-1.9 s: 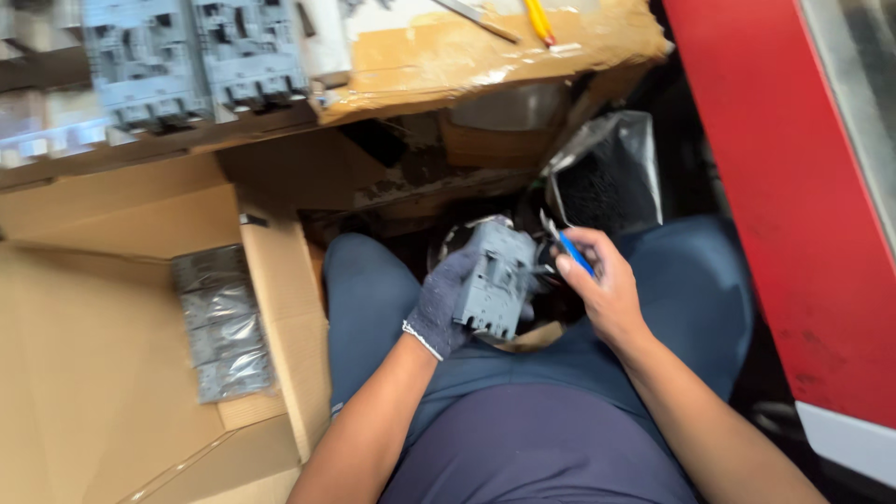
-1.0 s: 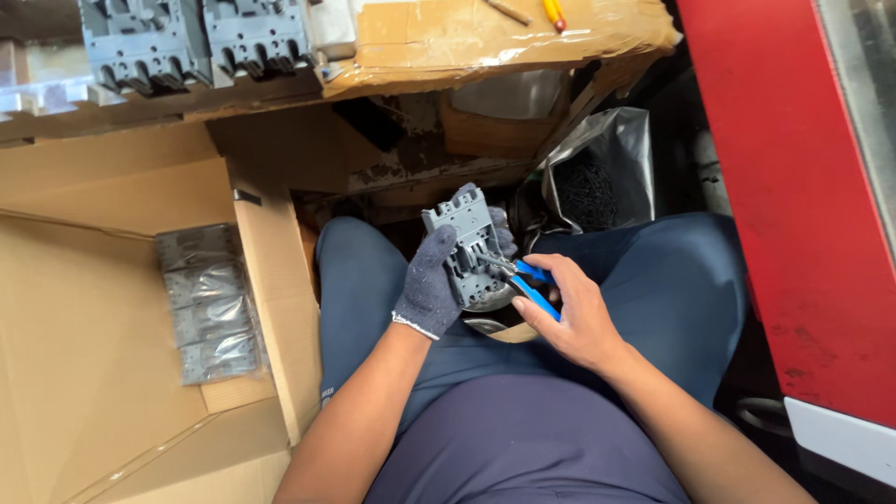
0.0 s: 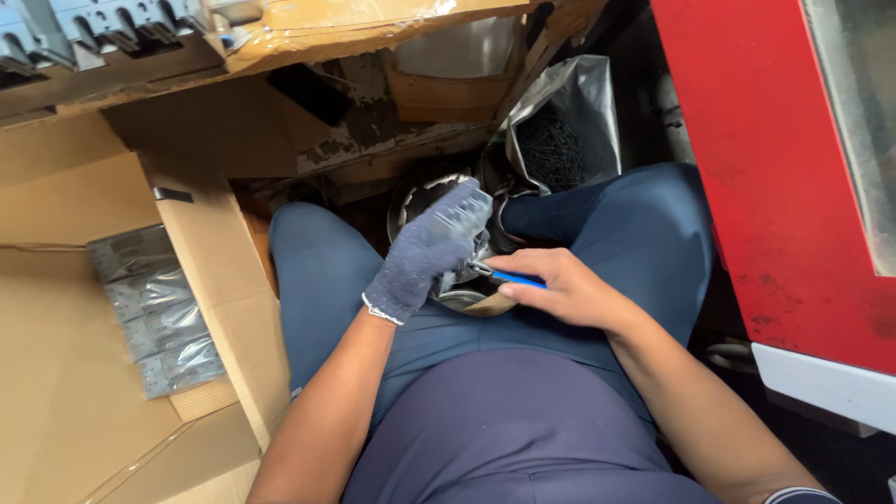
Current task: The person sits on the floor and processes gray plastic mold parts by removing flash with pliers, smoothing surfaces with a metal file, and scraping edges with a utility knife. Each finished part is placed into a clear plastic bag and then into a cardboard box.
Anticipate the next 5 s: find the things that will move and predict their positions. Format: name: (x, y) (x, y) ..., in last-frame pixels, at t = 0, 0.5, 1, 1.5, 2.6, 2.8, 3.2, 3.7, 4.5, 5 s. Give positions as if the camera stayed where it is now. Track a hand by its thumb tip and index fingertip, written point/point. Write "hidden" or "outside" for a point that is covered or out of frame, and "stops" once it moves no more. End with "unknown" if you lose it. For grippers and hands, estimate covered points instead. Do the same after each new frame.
gray plastic molded housing: (463, 231) (446, 217) (442, 210) (440, 211) outside outside outside (497, 71) outside outside
blue-handled cutting pliers: (504, 276) (549, 201) outside outside stops
flat metal file: outside outside outside outside (430, 51) (410, 18) outside (536, 48) (487, 64) (427, 37)
small gray plastic pin: hidden (531, 163) outside stops
left hand: (465, 243)/(469, 190) (440, 209)/(428, 157) (444, 203)/(432, 164) (439, 197)/(440, 170) outside outside outside (504, 81)/(510, 35) outside outside
right hand: (510, 287)/(493, 260) (554, 197)/(545, 184) outside outside (448, 73)/(437, 99) (413, 16)/(407, 48) (405, 17)/(405, 52) (536, 81)/(522, 88) (508, 82)/(494, 109) (442, 51)/(436, 82)

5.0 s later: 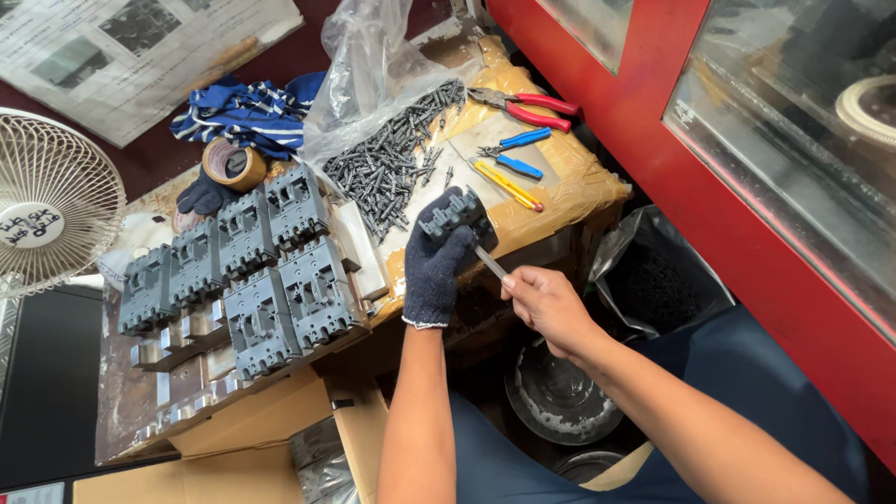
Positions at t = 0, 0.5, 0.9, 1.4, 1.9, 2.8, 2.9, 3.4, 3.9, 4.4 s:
gray plastic molded housing: (458, 224) (452, 218) (448, 216) (460, 224) (518, 363) (550, 372) (550, 373) (530, 387) (581, 438) (587, 450)
flat metal file: (496, 267) (472, 244) (470, 243) (503, 288) (566, 299) (495, 199) (495, 199) (495, 199) (495, 199) hidden
yellow utility knife: (505, 185) (505, 185) (505, 185) (505, 185) (505, 185) (483, 139) (468, 139) (530, 166) (658, 378) (663, 418)
small gray plastic pin: (448, 176) (448, 176) (448, 176) (448, 176) (448, 176) (448, 176) (448, 176) (498, 218) (615, 387) (612, 411)
left hand: (465, 233)/(453, 198) (466, 233)/(451, 198) (459, 229)/(449, 202) (474, 241)/(453, 200) (529, 371)/(517, 341) (557, 381)/(555, 367) (555, 380)/(561, 364) (526, 375)/(527, 352) (565, 432)/(582, 392) (575, 466)/(587, 398)
right hand: (506, 278)/(507, 299) (477, 254)/(480, 274) (475, 252)/(481, 274) (519, 301)/(520, 319) (578, 319)/(572, 309) (475, 158)/(483, 148) (461, 160)/(474, 150) (502, 212)/(499, 205) (615, 400)/(614, 378) (614, 423)/(610, 403)

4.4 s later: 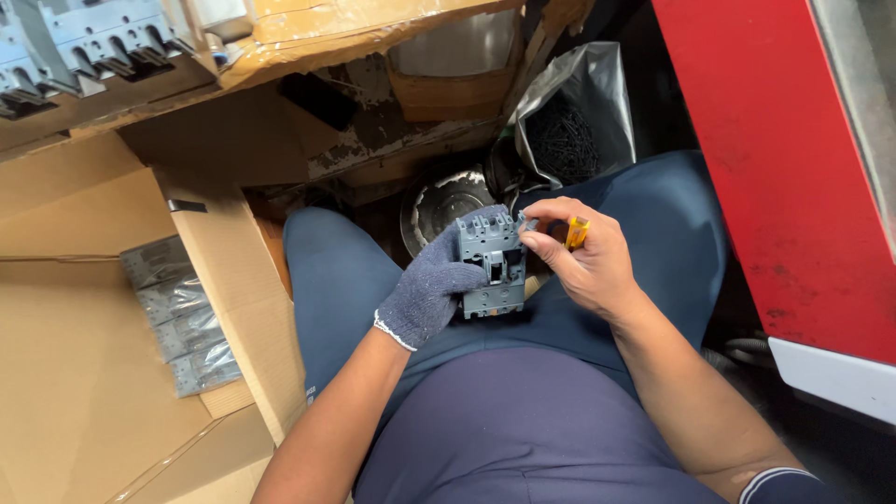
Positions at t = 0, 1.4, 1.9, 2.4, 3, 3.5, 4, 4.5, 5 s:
gray plastic molded housing: (491, 262) (483, 266) (484, 258) (475, 255) (482, 271) (487, 276) (493, 274) (484, 269) (438, 242)
yellow utility knife: (577, 232) (517, 248) (515, 241) (491, 266) (492, 269) (493, 274) (496, 280) (547, 222) (501, 297)
small gray plastic pin: (526, 224) (486, 248) hidden hidden hidden hidden hidden hidden hidden
left hand: (478, 275)/(500, 214) (497, 273)/(492, 239) (494, 277)/(477, 222) (490, 268)/(483, 242) (498, 283)/(494, 243) (500, 288)/(493, 238) (499, 290)/(505, 259) (478, 270)/(490, 220) (401, 215)/(446, 199)
right hand: (526, 236)/(526, 216) (493, 253)/(488, 244) (490, 250)/(496, 242) (510, 265)/(492, 248) (497, 268)/(499, 253) (488, 261)/(505, 258) (481, 256)/(509, 262) (510, 236)/(516, 220) (473, 293)/(486, 264)

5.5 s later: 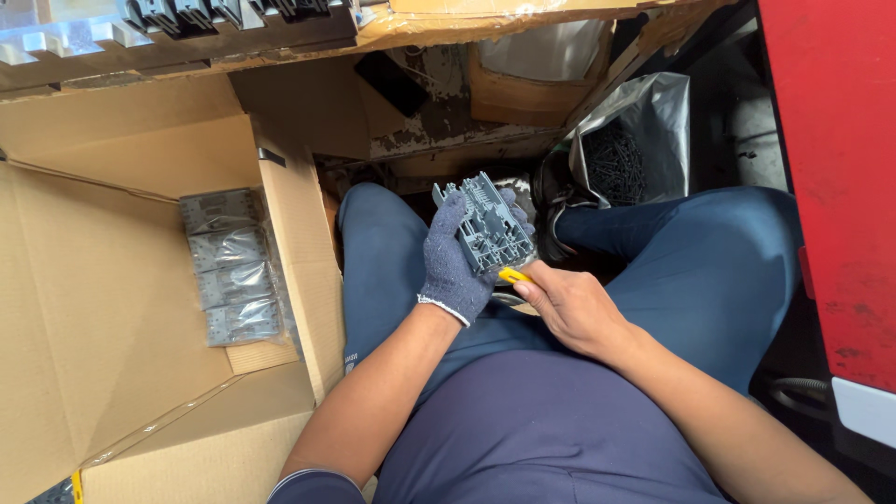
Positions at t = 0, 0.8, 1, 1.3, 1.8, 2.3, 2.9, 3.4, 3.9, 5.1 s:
gray plastic molded housing: (484, 224) (485, 226) (482, 224) (480, 205) (468, 201) (457, 200) (455, 208) (456, 209) (445, 210) (475, 219)
yellow utility knife: (515, 277) (509, 278) (504, 276) (507, 269) (503, 280) (492, 272) (519, 245) (518, 244) (512, 252) (515, 272)
left hand: (457, 196)/(497, 191) (461, 202)/(499, 194) (461, 195)/(499, 193) (462, 190)/(492, 171) (450, 194)/(474, 158) (438, 191)/(464, 156) (423, 187)/(454, 161) (423, 187)/(457, 163) (410, 189)/(450, 165) (456, 230)/(481, 170)
right hand: (519, 285)/(524, 281) (515, 288)/(523, 286) (507, 296)/(518, 300) (507, 287)/(510, 292) (503, 300)/(508, 288) (504, 291)/(507, 275) (528, 262)/(528, 235) (528, 259)/(526, 234) (521, 264)/(518, 243) (525, 295)/(533, 287)

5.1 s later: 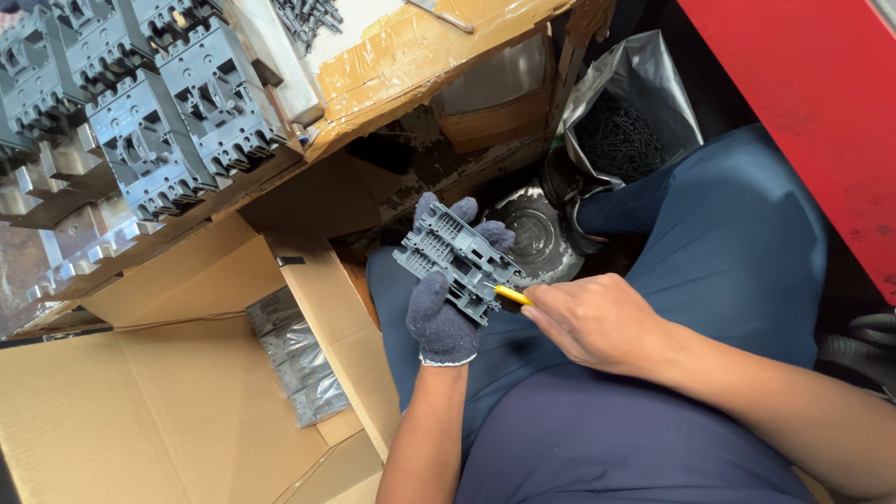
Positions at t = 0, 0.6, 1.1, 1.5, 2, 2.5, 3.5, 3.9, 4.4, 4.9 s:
gray plastic molded housing: (458, 260) (474, 270) (482, 266) (548, 316) (480, 260) (473, 255) (464, 260) stops
yellow utility knife: (512, 295) (505, 289) (555, 262) (586, 230) (529, 309) (518, 334) (540, 281) (545, 286) (536, 297) (569, 281)
left hand: (439, 279)/(454, 214) (455, 287)/(450, 210) (424, 283)/(453, 202) (518, 279)/(571, 239) (433, 241)/(470, 198) (432, 240)/(455, 198) (438, 252)/(449, 205) (430, 254)/(436, 201) (432, 257)/(439, 201) (433, 263)/(440, 205)
right hand: (527, 314)/(535, 304) (522, 309)/(543, 308) (531, 290)/(535, 258) (570, 255)/(565, 229) (535, 318)/(546, 316) (532, 339)/(527, 332) (551, 291)/(527, 264) (554, 293)/(534, 278) (543, 305)/(525, 283) (548, 296)/(531, 288)

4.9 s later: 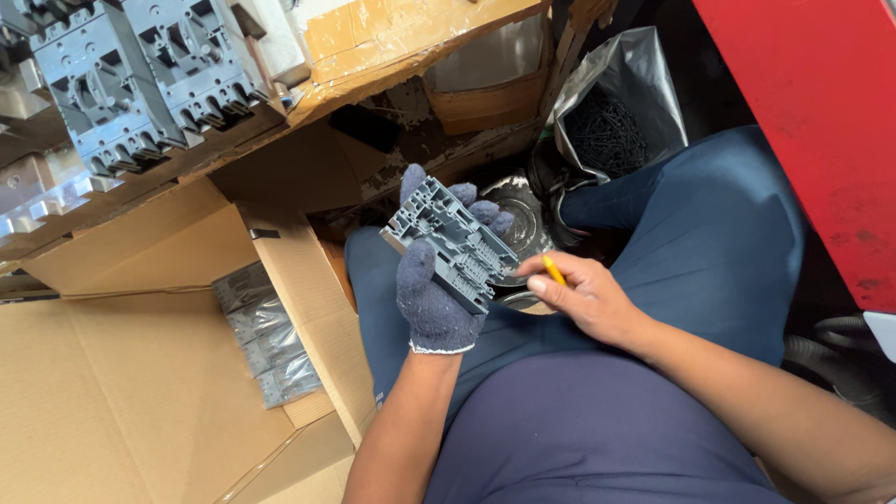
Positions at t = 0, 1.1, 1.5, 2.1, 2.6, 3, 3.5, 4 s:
gray plastic molded housing: (448, 244) (472, 253) (478, 257) (479, 253) (486, 250) (531, 204) (197, 184) outside
yellow utility knife: (553, 270) (510, 280) (502, 278) (562, 285) (538, 311) (620, 198) (546, 181) (497, 216)
left hand: (420, 243)/(429, 183) (436, 269)/(454, 184) (463, 279)/(469, 192) (423, 236)/(463, 178) (428, 221)/(481, 183) (513, 236)/(455, 175) (260, 179)/(127, 119) outside
right hand: (531, 284)/(515, 275) (520, 300)/(529, 292) (511, 300)/(533, 300) (547, 301)/(548, 269) (543, 309)/(528, 280) (556, 214)/(564, 188) (527, 205)/(524, 177) (508, 234)/(490, 205)

